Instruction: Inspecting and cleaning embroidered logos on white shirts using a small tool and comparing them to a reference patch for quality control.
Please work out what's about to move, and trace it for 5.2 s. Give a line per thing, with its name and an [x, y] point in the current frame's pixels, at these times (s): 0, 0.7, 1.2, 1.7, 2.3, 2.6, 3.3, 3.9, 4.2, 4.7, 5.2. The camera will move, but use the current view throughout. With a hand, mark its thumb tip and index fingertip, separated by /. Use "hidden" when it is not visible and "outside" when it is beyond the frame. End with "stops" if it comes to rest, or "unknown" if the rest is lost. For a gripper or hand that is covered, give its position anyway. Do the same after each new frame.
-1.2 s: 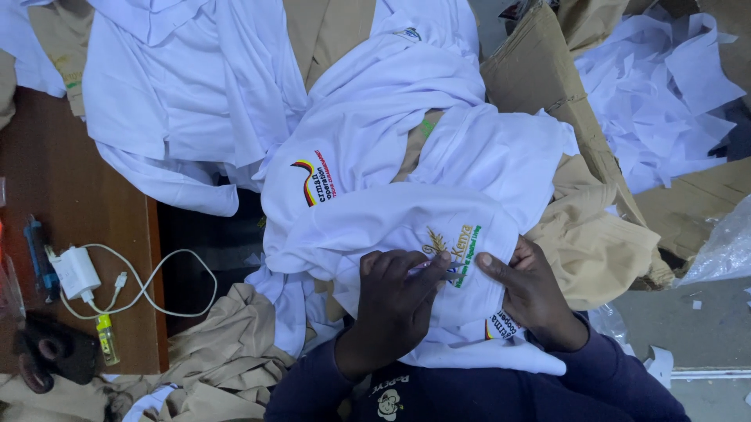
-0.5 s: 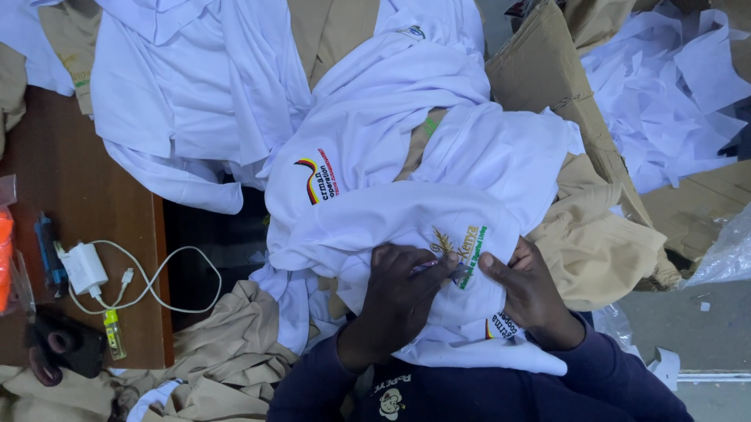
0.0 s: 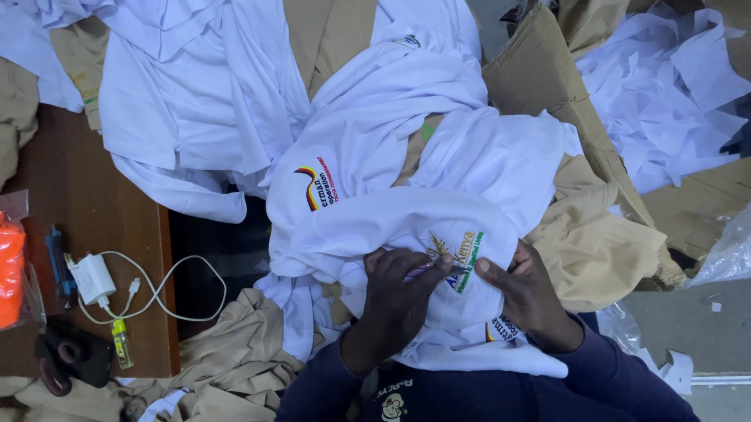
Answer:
small thread snips: [437, 267] [444, 267] [445, 270] [448, 279] [438, 268] [443, 269] [437, 269] [435, 257] stops
left hand: [430, 274]/[448, 263] [439, 280]/[451, 254] [441, 278]/[453, 255] [442, 288]/[460, 269] [436, 280]/[448, 261] [441, 280]/[451, 259] [431, 276]/[449, 262] [437, 269]/[448, 243] [436, 270]/[447, 244] [435, 271]/[453, 247] [440, 272]/[455, 246]
right hand: [478, 263]/[464, 232] [484, 258]/[472, 234] [484, 261]/[469, 235] [480, 265]/[466, 243] [482, 264]/[466, 244] [482, 264]/[465, 244] [481, 266]/[466, 249] [478, 273]/[471, 244] [478, 272]/[469, 247] [469, 263]/[473, 271] [471, 270]/[473, 268]

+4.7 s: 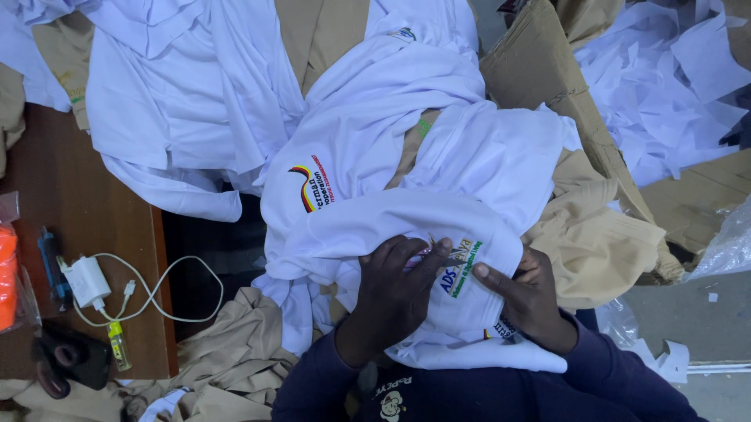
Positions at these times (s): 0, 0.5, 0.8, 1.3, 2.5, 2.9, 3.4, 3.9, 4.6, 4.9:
right hand: [469, 260]/[472, 268] [471, 267]/[472, 265] [464, 274]/[463, 261] [462, 274]/[463, 257] [481, 251]/[474, 260] stops

